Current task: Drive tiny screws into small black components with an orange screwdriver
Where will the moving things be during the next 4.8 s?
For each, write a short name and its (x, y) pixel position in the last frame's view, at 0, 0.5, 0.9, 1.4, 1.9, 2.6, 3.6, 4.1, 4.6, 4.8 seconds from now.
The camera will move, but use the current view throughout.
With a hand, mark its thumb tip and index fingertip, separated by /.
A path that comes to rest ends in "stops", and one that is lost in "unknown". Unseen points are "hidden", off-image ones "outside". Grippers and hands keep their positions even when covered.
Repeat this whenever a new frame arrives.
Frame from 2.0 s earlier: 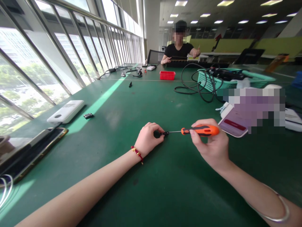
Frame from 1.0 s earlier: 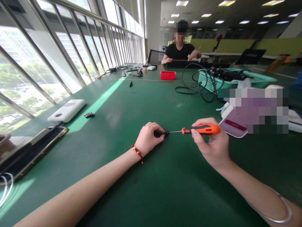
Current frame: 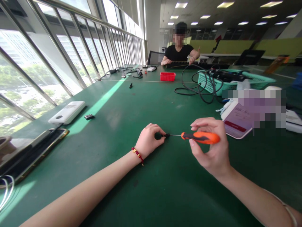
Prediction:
orange and black screwdriver: (196, 137) (196, 143) (197, 143) (197, 143) (196, 133) (196, 132) (199, 142) (198, 143) (198, 142) (196, 133)
right hand: (189, 140)/(198, 128) (188, 140)/(191, 134) (191, 138)/(196, 124) (190, 138)/(202, 119) (190, 138)/(198, 122) (190, 134)/(199, 120) (191, 136)/(192, 134) (188, 139)/(189, 131) (188, 137)/(191, 126) (190, 138)/(196, 119)

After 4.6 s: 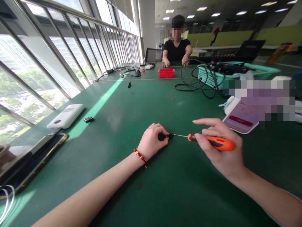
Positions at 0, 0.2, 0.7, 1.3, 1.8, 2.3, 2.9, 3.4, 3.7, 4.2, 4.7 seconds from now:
orange and black screwdriver: (205, 141) (202, 131) (207, 140) (206, 143) (206, 142) (206, 134) (206, 140) (206, 140) (205, 135) (205, 143) (204, 138)
right hand: (194, 136)/(196, 124) (195, 136)/(202, 116) (198, 135)/(201, 142) (197, 139)/(200, 145) (197, 137)/(200, 144) (196, 133)/(205, 120) (193, 136)/(197, 129) (194, 136)/(197, 128) (194, 137)/(203, 117) (191, 138)/(200, 119) (192, 139)/(204, 115)

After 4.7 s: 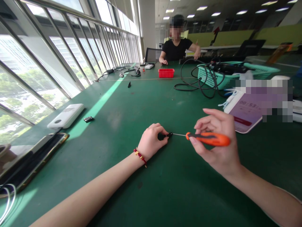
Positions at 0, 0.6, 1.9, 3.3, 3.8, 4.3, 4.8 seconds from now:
orange and black screwdriver: (202, 137) (199, 140) (194, 141) (201, 141) (196, 135) (205, 133) (207, 132)
right hand: (191, 138)/(202, 114) (188, 137)/(191, 125) (187, 143)/(187, 132) (194, 136)/(194, 142) (189, 133)/(194, 134) (199, 128)/(203, 134) (202, 126)/(205, 133)

